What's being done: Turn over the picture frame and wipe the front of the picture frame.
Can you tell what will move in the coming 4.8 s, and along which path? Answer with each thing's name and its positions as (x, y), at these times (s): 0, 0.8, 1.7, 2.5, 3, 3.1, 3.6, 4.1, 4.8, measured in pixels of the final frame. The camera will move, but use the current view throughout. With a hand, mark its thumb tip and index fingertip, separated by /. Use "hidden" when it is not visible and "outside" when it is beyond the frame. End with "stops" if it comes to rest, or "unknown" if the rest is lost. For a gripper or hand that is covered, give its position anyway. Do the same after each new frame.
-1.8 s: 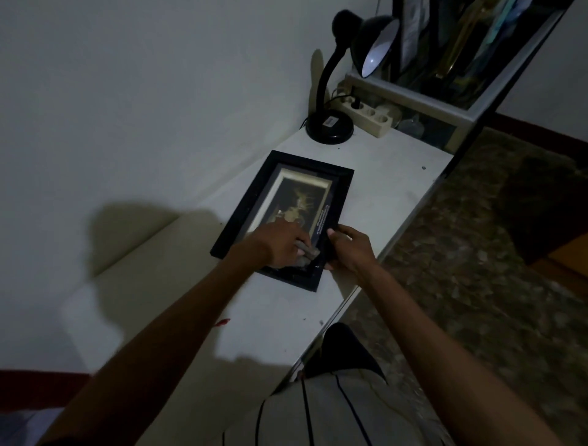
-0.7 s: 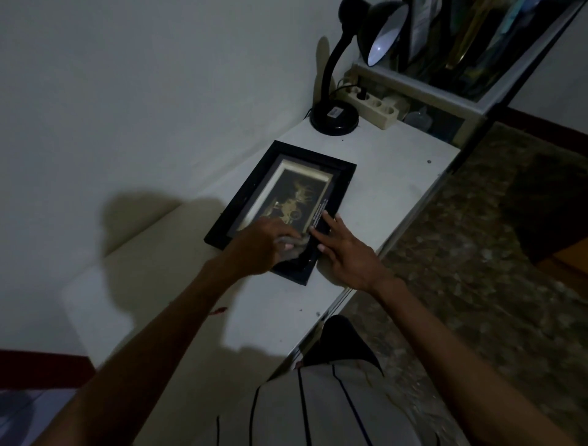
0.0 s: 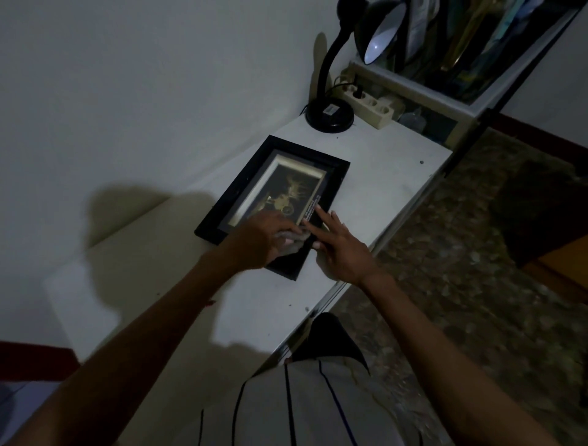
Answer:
gray wiping cloth: (291, 239) (317, 230) (311, 239) (296, 261) (289, 261) (289, 270) (331, 248) (333, 251) (335, 261)
left hand: (293, 250)/(296, 234) (315, 242)/(301, 190) (259, 261)/(265, 256) (261, 265)/(265, 255) (261, 264)/(265, 252) (260, 263)/(265, 252) (270, 260)/(280, 246) (277, 263)/(286, 248) (275, 264)/(282, 250)
right hand: (316, 244)/(307, 219) (298, 208)/(300, 208) (307, 246)/(309, 226) (296, 266)/(287, 255) (292, 267)/(283, 258) (286, 272)/(279, 262) (323, 251)/(323, 255) (326, 255)/(326, 247) (329, 266)/(326, 254)

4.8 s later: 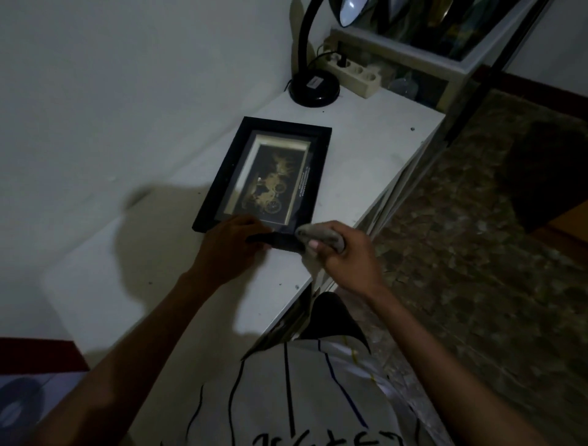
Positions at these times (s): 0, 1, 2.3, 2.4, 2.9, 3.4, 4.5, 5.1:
gray wiping cloth: (320, 236) (242, 230) (302, 249) (312, 247) (319, 250) (290, 187) (220, 198) (214, 194)
left hand: (262, 245)/(268, 230) (220, 237)/(224, 219) (218, 238)/(221, 225) (219, 235)/(220, 222) (225, 239)/(231, 225) (214, 226)/(196, 213) (212, 220)/(193, 216) (218, 228)/(199, 211)
right hand: (314, 241)/(310, 230) (251, 241)/(236, 233) (310, 249)/(288, 243) (326, 247)/(297, 241) (340, 248)/(305, 243) (282, 193)/(282, 186) (227, 220)/(202, 190) (209, 206)/(205, 186)

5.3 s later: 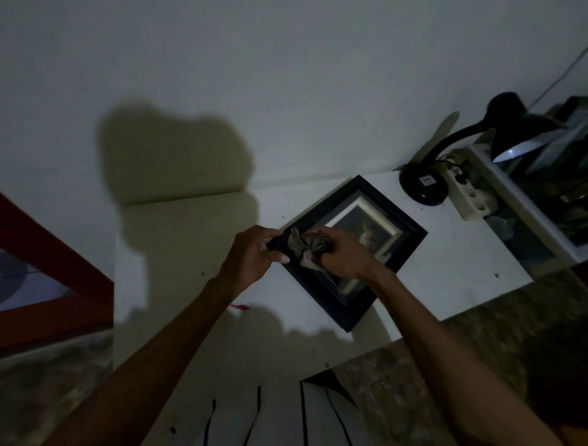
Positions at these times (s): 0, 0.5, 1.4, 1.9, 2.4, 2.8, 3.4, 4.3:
gray wiping cloth: (308, 246) (311, 253) (349, 291) (305, 251) (303, 256) (308, 225) (324, 250) (343, 248)
left hand: (287, 261)/(279, 235) (285, 260)/(279, 235) (285, 260)/(280, 234) (327, 240)/(316, 238) (319, 255)/(316, 245) (312, 241)/(308, 225) (317, 254)/(314, 249) (355, 250)/(349, 237)
right hand: (311, 254)/(304, 240) (319, 262)/(309, 247) (352, 304)/(341, 283) (295, 275)/(321, 228) (304, 292)/(315, 248) (353, 289)/(381, 267) (359, 290)/(391, 276) (374, 270)/(383, 257)

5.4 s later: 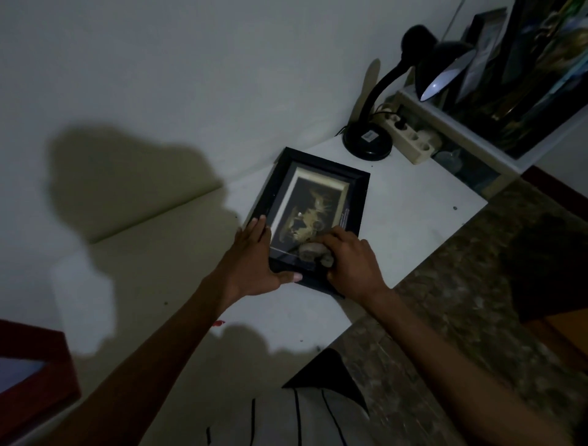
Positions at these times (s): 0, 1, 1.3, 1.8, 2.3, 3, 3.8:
gray wiping cloth: (315, 254) (323, 264) (324, 252) (341, 203) (344, 189) (336, 196) (311, 196)
left hand: (301, 275)/(269, 219) (291, 273)/(267, 216) (290, 272)/(266, 216) (290, 273)/(267, 218) (291, 272)/(254, 207) stops
right hand: (330, 269)/(316, 242) (342, 275)/(319, 253) (339, 266)/(322, 245) (351, 216)/(341, 200) (354, 199)/(351, 188) (344, 209)/(341, 197) (316, 207)/(310, 191)

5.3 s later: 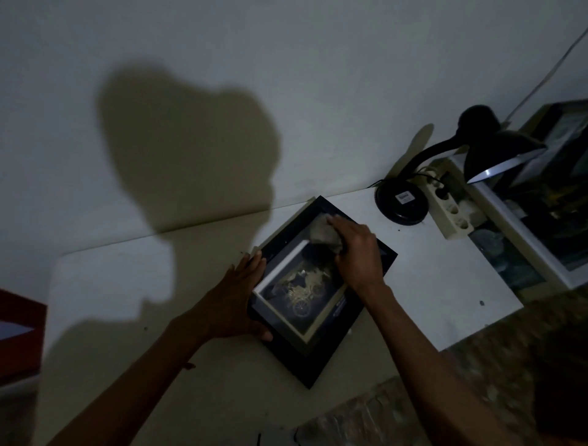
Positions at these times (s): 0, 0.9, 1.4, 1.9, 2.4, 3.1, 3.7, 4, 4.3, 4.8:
gray wiping cloth: (324, 234) (308, 229) (312, 222) (290, 281) (307, 255) (332, 275) (306, 299) (312, 282) (292, 266) (295, 220)
left hand: (277, 337)/(261, 252) (277, 337)/(262, 252) (276, 337)/(263, 253) (276, 334)/(264, 253) (273, 329)/(254, 262) (271, 352)/(255, 267) (272, 352)/(253, 265) (271, 335)/(258, 269) (316, 282)/(313, 262) (302, 233)/(297, 227)
right hand: (336, 250)/(330, 220) (325, 242)/(314, 219) (327, 237)/(319, 214) (310, 285)/(287, 268) (319, 268)/(308, 247) (350, 289)/(338, 270) (325, 321)/(306, 294) (318, 302)/(312, 276) (303, 284)/(303, 256) (343, 273)/(358, 241)

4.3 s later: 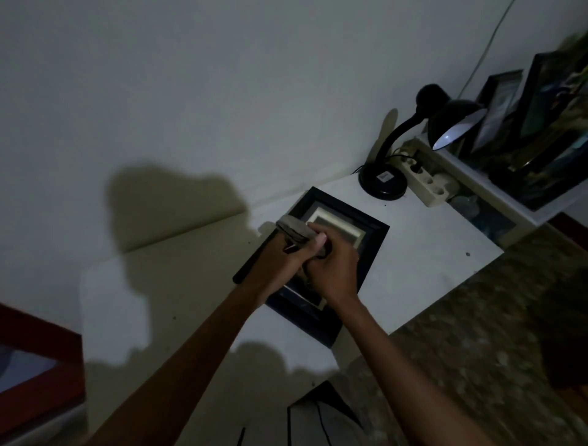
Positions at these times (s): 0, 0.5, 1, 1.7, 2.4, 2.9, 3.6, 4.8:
gray wiping cloth: (300, 233) (294, 200) (336, 207) (332, 208) (327, 205) (344, 236) (355, 221) (370, 221)
left hand: (322, 237)/(317, 228) (302, 210)/(297, 206) (321, 218)/(325, 213) (320, 212)/(330, 199) (315, 210)/(322, 196) (332, 232)/(340, 220) (340, 229)/(354, 215) (352, 227)/(368, 218)
right hand: (311, 249)/(307, 224) (344, 240)/(351, 211) (352, 242)/(378, 220) (354, 242)/(379, 220) (354, 242)/(376, 220) (355, 244)/(375, 223) (374, 243)/(389, 222) (373, 255)/(388, 234)

